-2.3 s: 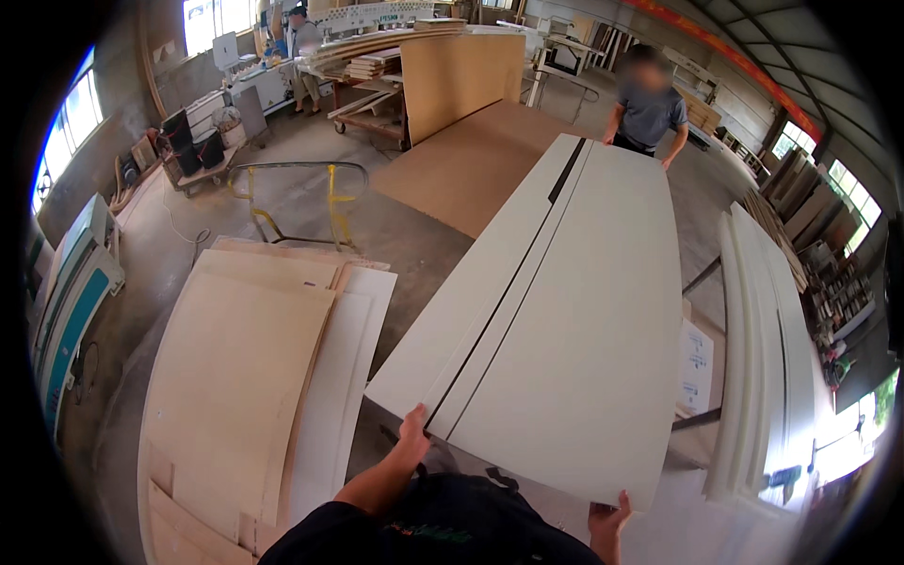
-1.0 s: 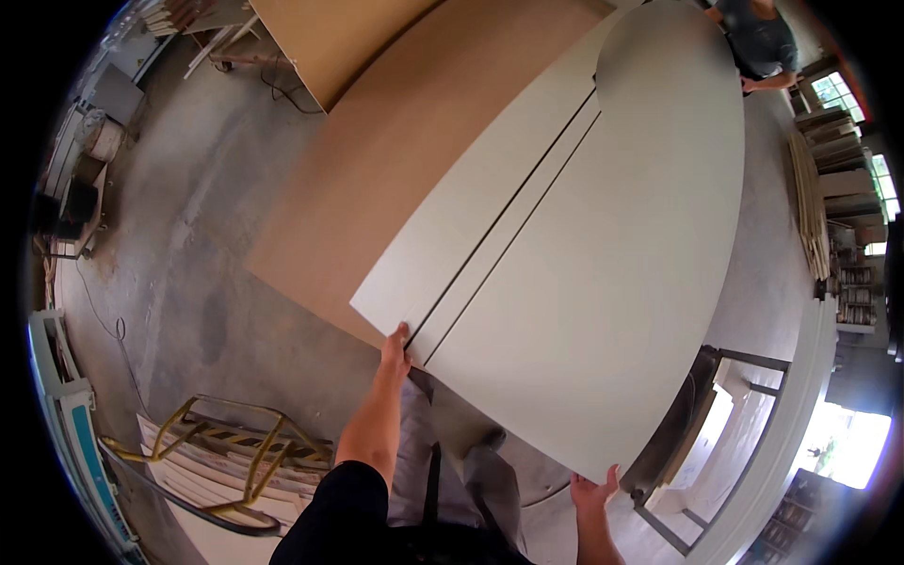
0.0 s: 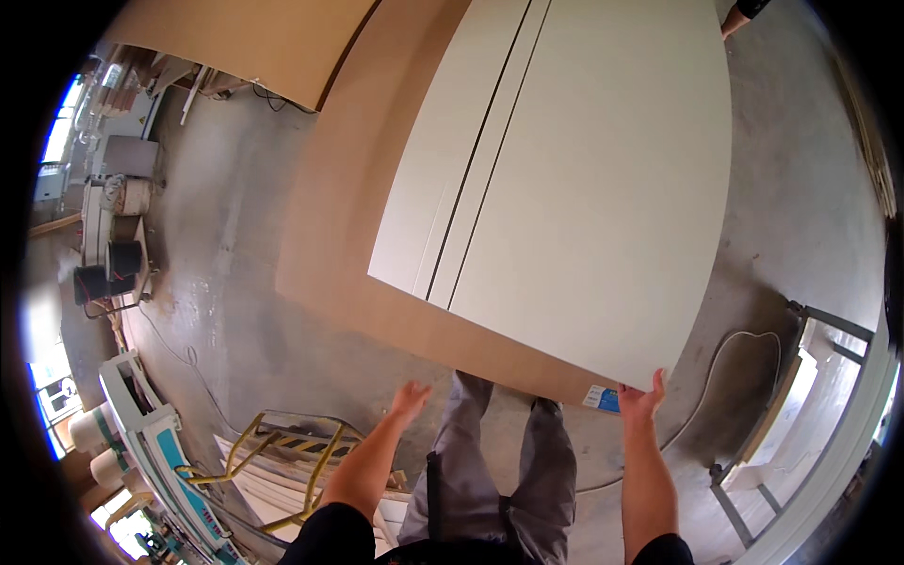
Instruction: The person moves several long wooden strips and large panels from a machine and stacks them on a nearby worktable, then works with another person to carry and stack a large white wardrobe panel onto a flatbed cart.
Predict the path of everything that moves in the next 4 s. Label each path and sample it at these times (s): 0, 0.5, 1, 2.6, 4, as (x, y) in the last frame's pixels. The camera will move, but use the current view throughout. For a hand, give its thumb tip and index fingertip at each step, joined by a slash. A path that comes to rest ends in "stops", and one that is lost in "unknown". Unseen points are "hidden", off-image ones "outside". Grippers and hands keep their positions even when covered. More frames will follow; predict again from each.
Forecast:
large white wardrobe panel with black stripe: (565, 155) (638, 120) (638, 120) (638, 120) hidden
left hand: (431, 389)/(423, 391) (438, 462)/(430, 461) (491, 329)/(482, 333) outside outside
right hand: (662, 368)/(649, 359) (617, 423)/(611, 421) (557, 530)/(551, 528) outside outside

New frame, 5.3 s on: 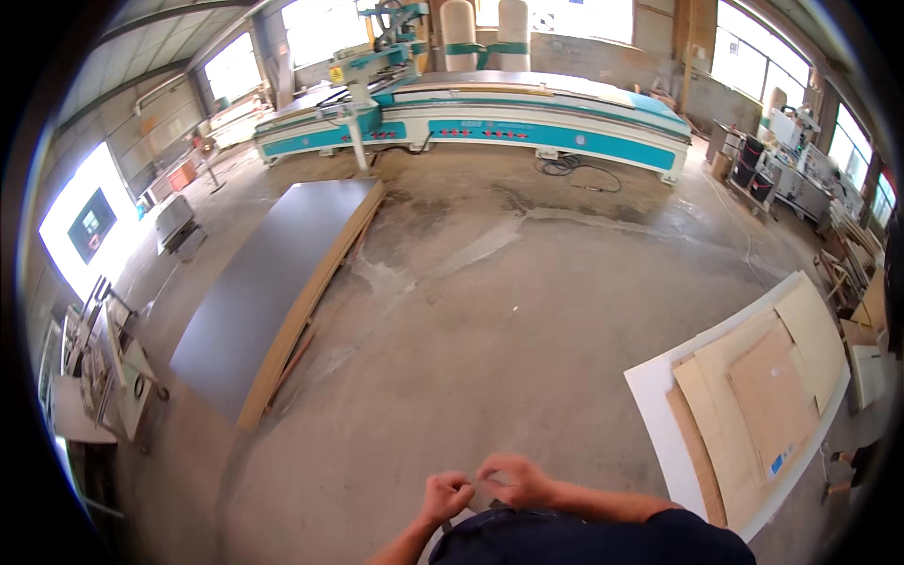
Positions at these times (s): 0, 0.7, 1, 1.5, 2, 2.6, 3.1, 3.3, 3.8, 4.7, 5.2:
long narrow gray board: hidden hidden hidden (473, 85) (473, 85) (473, 85) (481, 95) (480, 95) (479, 93) (458, 111) (462, 129)
left hand: (469, 487)/(468, 487) (477, 254)/(473, 256) (492, 206)/(496, 203) (488, 159)/(486, 163) (479, 141)/(477, 146) (497, 114)/(496, 116) (510, 107)/(509, 110) (516, 102)/(515, 105) (528, 106)/(527, 110) (503, 116)/(503, 118) (494, 132)/(496, 134)
right hand: (489, 477)/(487, 473) (479, 239)/(477, 234) (492, 197)/(491, 192) (515, 150)/(515, 151) (504, 120)/(504, 121) (523, 110)/(523, 112) (543, 101)/(546, 103) (542, 101)/(544, 103) (536, 105)/(536, 107) (494, 105)/(493, 110) (488, 118)/(487, 120)

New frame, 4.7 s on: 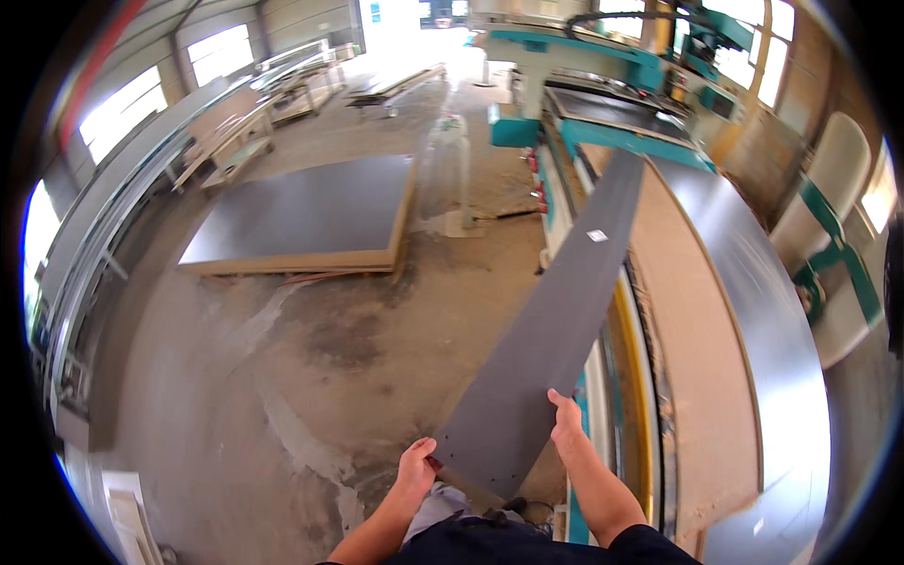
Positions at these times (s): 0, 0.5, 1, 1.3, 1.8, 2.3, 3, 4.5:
long narrow gray board: (569, 294) (456, 336) (399, 353) (371, 335) (283, 307) (211, 291) (161, 278) (167, 213)
left hand: (430, 441)/(436, 440) (266, 412)/(277, 418) (179, 346)/(190, 357) (164, 316)/(174, 319) (133, 308)/(141, 304) (100, 315)/(106, 311) (83, 303)/(88, 299) (117, 198)/(120, 198)
right hand: (553, 392)/(551, 393) (417, 397)/(417, 394) (528, 263)/(516, 263) (480, 245)/(471, 247) (353, 214)/(345, 217) (256, 219)/(252, 218) (188, 215)/(185, 215) (191, 184)/(190, 183)

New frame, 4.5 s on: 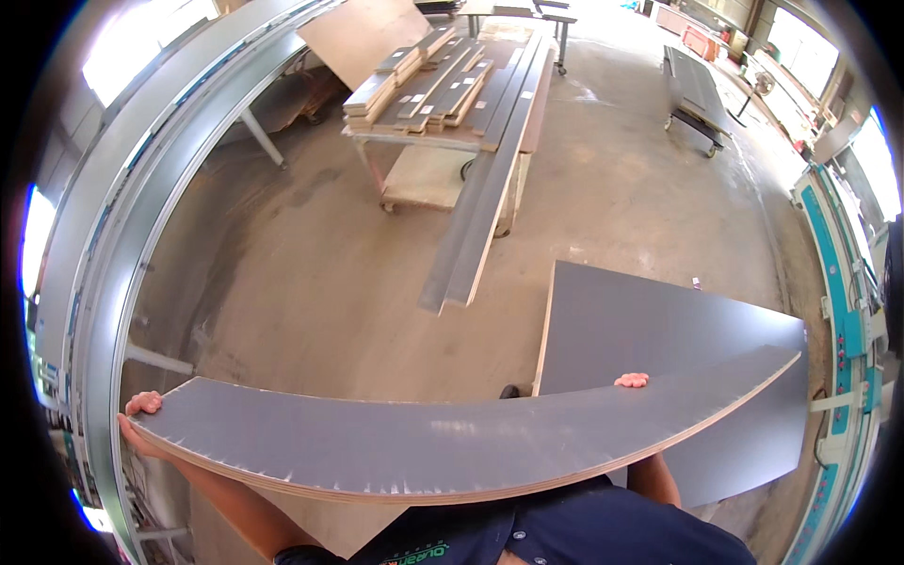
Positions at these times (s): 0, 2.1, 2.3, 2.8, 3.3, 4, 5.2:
long narrow gray board: (487, 445) (723, 68) (736, 79) (744, 96) (733, 91) (723, 81) (722, 84)
left hand: (123, 415)/(141, 411) (633, 23)/(639, 34) (645, 33)/(650, 43) (642, 69)/(637, 74) (678, 109)/(671, 117) (718, 113)/(715, 120) (734, 213)/(732, 220)
right hand: (650, 379)/(650, 378) (761, 201)/(757, 199) (769, 192)/(765, 192) (766, 157)/(759, 156) (737, 117)/(736, 120) (719, 106)/(717, 110) (707, 135)/(705, 137)

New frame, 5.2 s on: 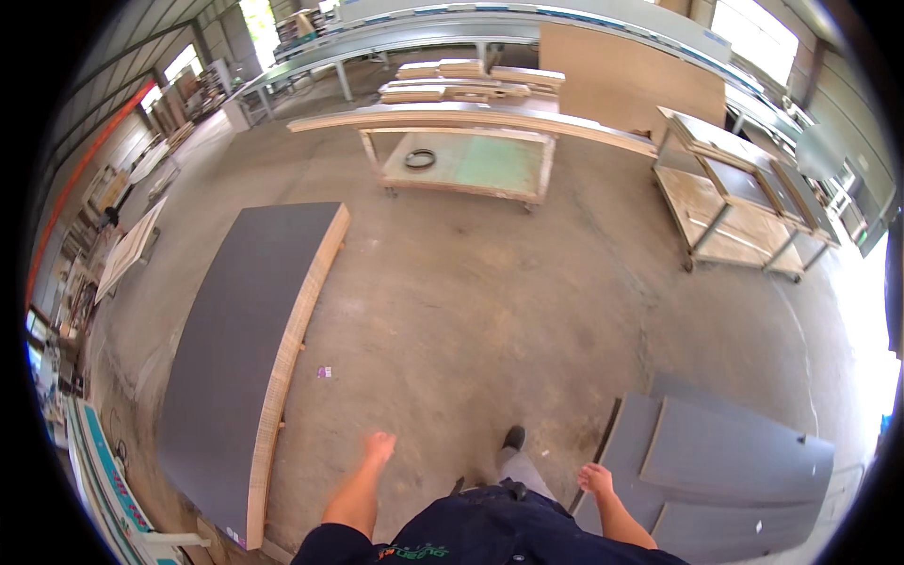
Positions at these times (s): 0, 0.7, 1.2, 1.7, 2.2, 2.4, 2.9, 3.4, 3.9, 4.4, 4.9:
wheeled cart loaded with gray strips: (466, 124) (466, 124) (466, 124) (485, 124) (484, 121) (483, 120) (486, 117) (479, 121) (484, 116) (476, 115) (430, 126)
left hand: (388, 436)/(386, 438) (432, 314)/(435, 317) (470, 178)/(474, 183) (480, 152)/(485, 163) (478, 161)/(486, 167) (474, 161)/(483, 169) (477, 146)/(481, 160) (461, 175)/(458, 167) (466, 163)/(465, 156) (475, 179)/(476, 181) (451, 300)/(449, 308)
right hand: (582, 469)/(581, 466) (575, 234)/(576, 237) (582, 133)/(583, 134) (564, 119)/(566, 126) (562, 118)/(563, 123) (560, 116)/(561, 121) (559, 121)/(561, 125) (554, 125)/(555, 129) (557, 132)/(563, 132) (514, 166)/(507, 159) (491, 166)/(485, 156)

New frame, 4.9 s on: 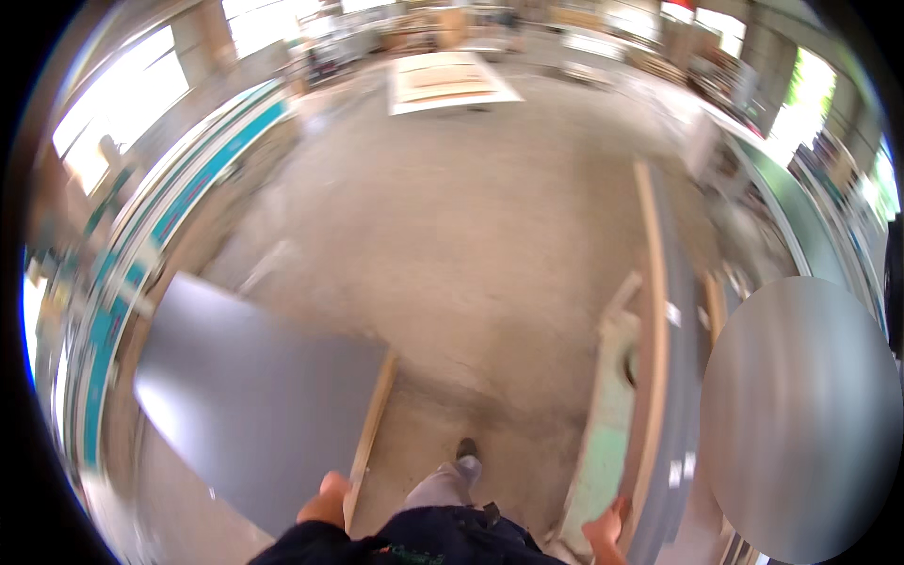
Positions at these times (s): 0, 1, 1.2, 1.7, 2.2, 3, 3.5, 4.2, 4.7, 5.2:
left hand: (358, 483)/(351, 479) (397, 80)/(408, 87) (353, 69)/(361, 74) (310, 49)/(317, 52) (276, 61)/(283, 61) (248, 84)/(251, 86) (232, 107)/(233, 108) (211, 125)/(209, 128) (200, 139)/(193, 142) (198, 140)/(191, 143)
right hand: (591, 522)/(618, 502) (458, 190)/(461, 189) (459, 210)/(460, 209) (422, 181)/(424, 184) (344, 139)/(345, 140) (296, 129)/(298, 130) (293, 132)/(296, 134) (252, 118)/(252, 119) (214, 124)/(213, 124) (210, 129)/(208, 128)

